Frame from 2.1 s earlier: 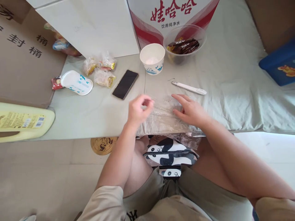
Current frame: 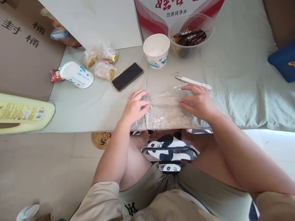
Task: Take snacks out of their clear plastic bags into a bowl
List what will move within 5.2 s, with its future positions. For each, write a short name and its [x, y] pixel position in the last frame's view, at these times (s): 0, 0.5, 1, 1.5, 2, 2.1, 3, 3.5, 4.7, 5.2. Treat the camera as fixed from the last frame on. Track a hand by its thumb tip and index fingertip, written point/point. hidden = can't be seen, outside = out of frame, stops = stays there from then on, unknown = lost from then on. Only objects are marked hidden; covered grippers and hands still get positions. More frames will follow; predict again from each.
clear plastic bag: [166, 110] [165, 110] [173, 107] [175, 131] [166, 101] [168, 99] [169, 98] [170, 90] [174, 89] [156, 28]
left hand: [148, 105]/[153, 105] [138, 90]/[137, 95] [147, 92]/[144, 96] [153, 92]/[157, 98] [165, 96]/[163, 96] [163, 95]/[162, 94] [161, 97]/[157, 88] [156, 94]/[156, 90] [177, 88]/[170, 86] [151, 43]/[152, 38]
right hand: [181, 102]/[179, 105] [187, 100]/[188, 100] [208, 80]/[188, 91] [166, 119]/[171, 118] [173, 98]/[177, 95] [175, 97]/[178, 93] [175, 96]/[180, 84] [180, 90]/[180, 89] [180, 92]/[181, 84] [174, 90]/[170, 88]

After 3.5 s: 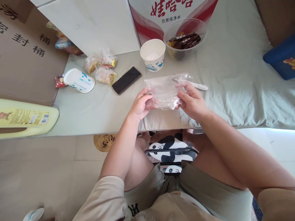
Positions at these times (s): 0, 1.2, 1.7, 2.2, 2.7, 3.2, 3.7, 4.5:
clear plastic bag: [166, 92] [170, 91] [151, 35] [154, 56] [154, 56] [154, 56] [154, 56] hidden
clear plastic bag: [105, 75] [105, 75] [105, 75] [105, 75] [108, 75] [125, 67] [174, 78] [155, 89]
yellow snack packet: [107, 77] [107, 77] [108, 76] [109, 76] [110, 76] [126, 68] [175, 82] [153, 89]
white utility knife: [192, 84] [192, 84] [192, 84] [192, 84] [192, 84] [192, 84] [192, 84] [186, 82]
left hand: [154, 96]/[154, 92] [172, 90]/[167, 88] [147, 49]/[148, 43] [146, 39]/[144, 44] [113, 81]/[107, 77] [119, 73]/[116, 67] [162, 86]/[159, 82] [157, 94]/[146, 82]
right hand: [174, 92]/[175, 91] [176, 93]/[177, 85] [170, 92]/[166, 90] [166, 94]/[161, 93] [152, 107]/[148, 108] [155, 99]/[152, 92] [175, 91]/[174, 83] [186, 86]/[182, 86]

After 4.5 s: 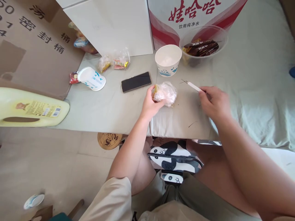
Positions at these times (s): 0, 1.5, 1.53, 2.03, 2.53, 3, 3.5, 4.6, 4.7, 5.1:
clear plastic bag: [165, 94] [185, 101] [185, 101] [185, 101] [181, 108] [176, 118] [168, 112] [167, 112] [171, 112] [172, 112]
yellow snack packet: [164, 95] [181, 99] [181, 99] [181, 98] [178, 101] [185, 107] [203, 85] [200, 32] stops
white utility knife: [199, 90] [214, 90] stops
left hand: [167, 99]/[157, 86] [152, 92]/[152, 91] [153, 92]/[154, 92] [147, 93]/[144, 100] [162, 106]/[157, 93] [165, 93]/[160, 99] [151, 89]/[150, 93] [148, 94]/[148, 92] [160, 106]/[160, 103] [155, 105]/[156, 105]
right hand: [199, 94]/[194, 94] [221, 91]/[213, 90] [222, 90]/[213, 89] [184, 118]/[181, 120] [183, 114]/[182, 116] [181, 111]/[177, 96] [205, 79]/[200, 84] [182, 109]/[177, 101] [182, 109]/[179, 104] [186, 105]/[185, 106]

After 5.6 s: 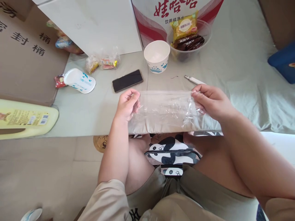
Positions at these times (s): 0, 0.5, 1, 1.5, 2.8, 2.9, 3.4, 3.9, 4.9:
clear plastic bag: [165, 110] [185, 133] [170, 102] [165, 94] [167, 95] [168, 94] [166, 94] [170, 93] [157, 41]
left hand: [142, 91]/[137, 96] [158, 99]/[153, 103] [162, 92]/[166, 91] [151, 87]/[151, 94] [159, 95]/[157, 93] [156, 94]/[153, 91] [153, 97]/[149, 89] [174, 97]/[172, 91] [151, 46]/[153, 43]
right hand: [189, 95]/[191, 98] [173, 104]/[170, 100] [171, 97]/[175, 98] [180, 95]/[181, 94] [175, 96]/[178, 94] [180, 93]/[180, 90] [178, 94]/[182, 86] [172, 94]/[171, 96] [176, 96]/[167, 95]

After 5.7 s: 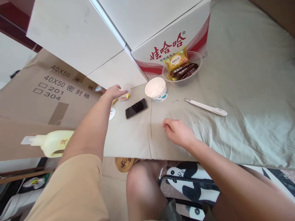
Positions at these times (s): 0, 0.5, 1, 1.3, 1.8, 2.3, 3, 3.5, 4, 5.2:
clear plastic bag: [124, 94] [122, 89] [165, 128] [173, 128] [173, 127] [164, 128] [163, 123] [154, 117] [153, 116] [164, 122]
yellow and pink snack packets: [124, 96] [124, 92] [168, 125] [174, 127] [172, 128] [166, 128] [163, 123] [154, 117] [153, 115] [165, 119]
white utility knife: [206, 107] [206, 107] [206, 107] [206, 107] [206, 107] [206, 107] [206, 107] [202, 106] [175, 123] [199, 105]
left hand: [126, 94]/[121, 91] [124, 90]/[122, 92] [166, 140]/[166, 139] [173, 137]/[173, 134] [171, 132]/[171, 135] [167, 129]/[164, 121] [162, 126]/[159, 123] [156, 120]/[147, 114] [153, 117]/[144, 111] [152, 126]/[151, 127]
right hand: [169, 127]/[162, 129] [167, 128]/[162, 128] [176, 122]/[169, 109] [180, 122]/[169, 109] [175, 123]/[169, 121] [168, 134]/[161, 130] [169, 131]/[161, 128] [202, 111]/[200, 108] [177, 125]/[178, 130] [182, 124]/[179, 125]

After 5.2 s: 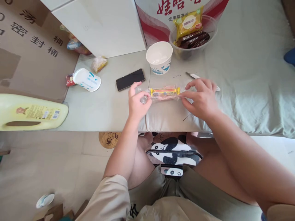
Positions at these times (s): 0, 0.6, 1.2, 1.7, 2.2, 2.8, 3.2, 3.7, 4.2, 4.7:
clear plastic bag: [164, 95] [163, 110] [160, 111] [169, 100] [165, 104] [161, 112] [167, 111] [163, 107] [163, 110] [171, 118]
yellow and pink snack packets: [165, 93] [164, 100] [173, 103] [213, 74] [205, 56] [196, 36] stops
left hand: [149, 99]/[149, 99] [156, 109]/[155, 101] [152, 92]/[150, 96] [148, 88]/[148, 90] [151, 85]/[150, 88] [140, 110]/[145, 93] [161, 113]/[164, 103] [149, 108]/[151, 103] [141, 97]/[141, 97] [144, 94]/[142, 97]
right hand: [183, 98]/[179, 98] [178, 100]/[173, 90] [167, 111]/[162, 97] [192, 74]/[193, 79] unknown

